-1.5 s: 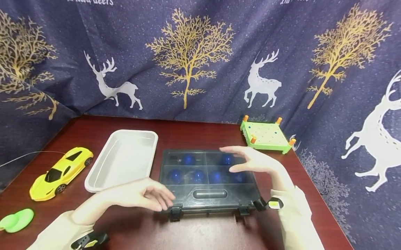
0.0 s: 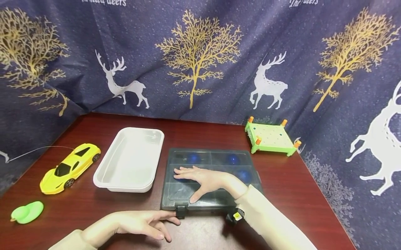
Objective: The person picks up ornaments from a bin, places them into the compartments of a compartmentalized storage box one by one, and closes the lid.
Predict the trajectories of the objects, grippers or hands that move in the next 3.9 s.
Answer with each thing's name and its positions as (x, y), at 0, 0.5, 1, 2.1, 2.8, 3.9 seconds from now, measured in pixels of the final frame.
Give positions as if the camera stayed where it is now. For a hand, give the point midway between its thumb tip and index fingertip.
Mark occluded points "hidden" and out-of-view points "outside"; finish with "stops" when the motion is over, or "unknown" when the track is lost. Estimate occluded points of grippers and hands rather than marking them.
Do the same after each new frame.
left hand: (170, 227) (171, 226) (170, 228) (181, 212) (181, 208) (195, 193)

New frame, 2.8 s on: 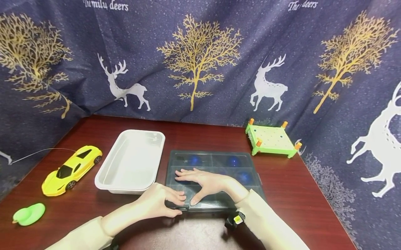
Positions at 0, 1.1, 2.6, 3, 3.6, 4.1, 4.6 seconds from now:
left hand: (182, 209) (196, 195) (248, 211) (248, 212) (250, 209) stops

